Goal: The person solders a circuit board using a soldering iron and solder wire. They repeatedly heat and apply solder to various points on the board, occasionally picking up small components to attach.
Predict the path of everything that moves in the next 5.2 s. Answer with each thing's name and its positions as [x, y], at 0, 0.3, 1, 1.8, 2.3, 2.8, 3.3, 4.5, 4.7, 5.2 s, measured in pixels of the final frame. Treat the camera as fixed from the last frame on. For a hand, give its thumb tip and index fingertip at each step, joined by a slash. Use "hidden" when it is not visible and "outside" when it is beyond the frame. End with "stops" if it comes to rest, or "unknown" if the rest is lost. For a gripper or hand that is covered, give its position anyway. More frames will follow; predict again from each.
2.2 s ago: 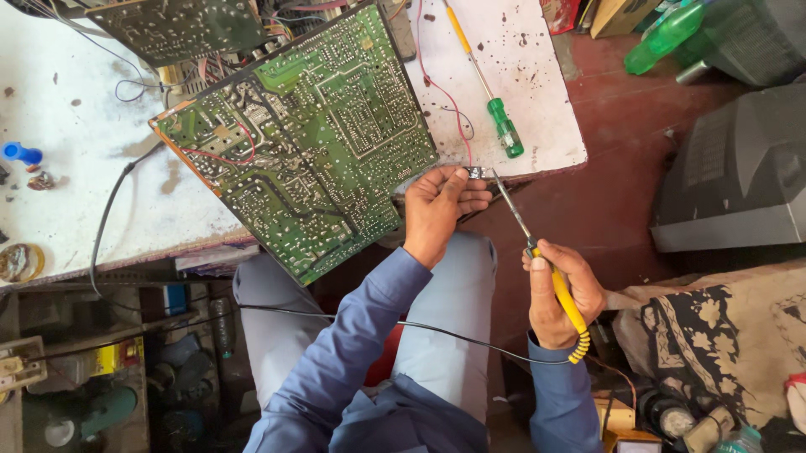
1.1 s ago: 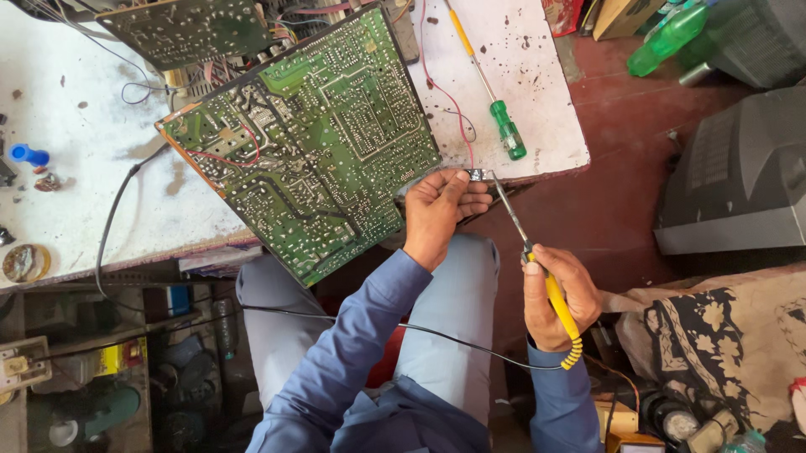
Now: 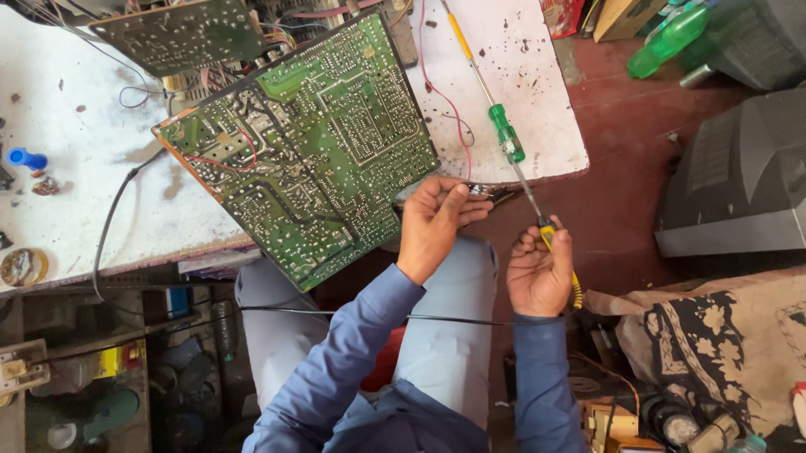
yellow-handled soldering iron: [548, 234] [557, 236] [531, 258] [527, 260] [527, 257] [526, 257] [548, 231] [549, 242] [550, 242] [558, 244]
small black electronic component: [477, 190] [471, 179] [466, 176] [464, 177] [465, 177] [465, 176] [463, 176] [475, 173] [475, 173] [474, 167]
left hand: [461, 187]/[466, 189] [458, 181]/[464, 176] [453, 175]/[461, 174] [452, 175]/[459, 174] [453, 175]/[459, 175] [453, 175]/[459, 175] [452, 178]/[458, 177] [472, 185]/[466, 170] [467, 189]/[465, 173] [458, 222]/[472, 220]
right hand: [562, 232]/[552, 218] [573, 240]/[568, 224] [530, 262]/[536, 248] [526, 262]/[532, 248] [528, 261]/[533, 247] [527, 258]/[532, 245] [567, 231]/[554, 217] [566, 246]/[560, 231] [567, 246]/[561, 231] [575, 247]/[569, 231]

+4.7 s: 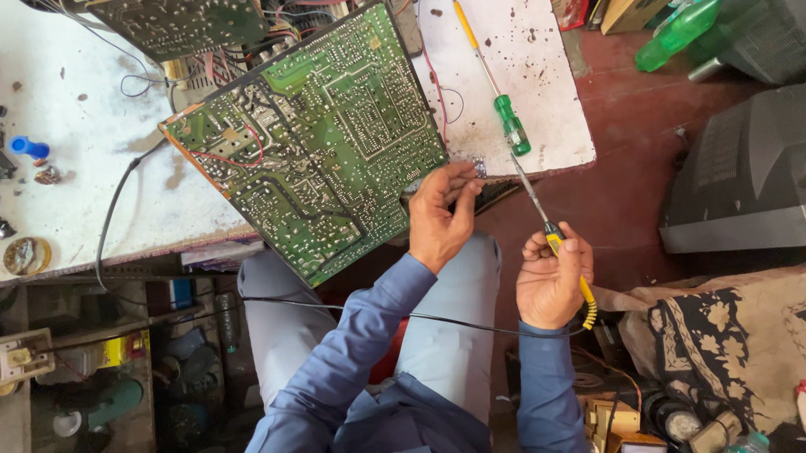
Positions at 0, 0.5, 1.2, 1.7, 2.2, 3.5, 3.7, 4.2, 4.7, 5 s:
yellow-handled soldering iron: [555, 240] [563, 242] [572, 246] [552, 247] [542, 239] [537, 239] [535, 239] [537, 240] [561, 233] [543, 222]
small black electronic component: [480, 169] [479, 162] [479, 162] [478, 163] [479, 164] [478, 166] [478, 166] [479, 167] [478, 175] [479, 193]
left hand: [471, 185]/[470, 169] [461, 219]/[476, 216] [490, 180]/[470, 165] [480, 175]/[467, 168] [477, 175]/[469, 172] [476, 175]/[469, 177] [476, 176]/[470, 177] [476, 176]/[470, 178] [477, 185]/[469, 185] [476, 201]/[467, 203]
right hand: [573, 244]/[566, 229] [581, 245]/[575, 229] [590, 251]/[583, 235] [554, 249]/[559, 232] [541, 242]/[544, 227] [537, 241]/[540, 228] [537, 241]/[539, 228] [538, 242]/[541, 228] [576, 230]/[563, 216] [564, 225]/[553, 213]

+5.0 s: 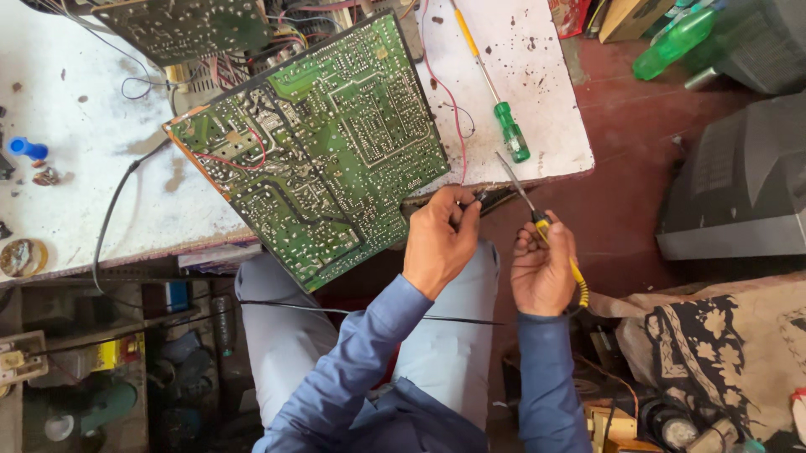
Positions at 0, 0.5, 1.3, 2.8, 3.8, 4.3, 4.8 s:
yellow-handled soldering iron: [543, 226] [563, 269] [320, 358] outside hidden hidden hidden
small black electronic component: [480, 198] [463, 217] [92, 311] outside hidden hidden hidden
left hand: [477, 206]/[468, 207] [447, 226]/[447, 228] [79, 326]/[71, 316] outside unknown
right hand: [563, 230]/[553, 218] [586, 264]/[563, 248] [363, 343]/[346, 339] outside [567, 417]/[611, 438] [560, 447]/[603, 441] outside/[592, 426]

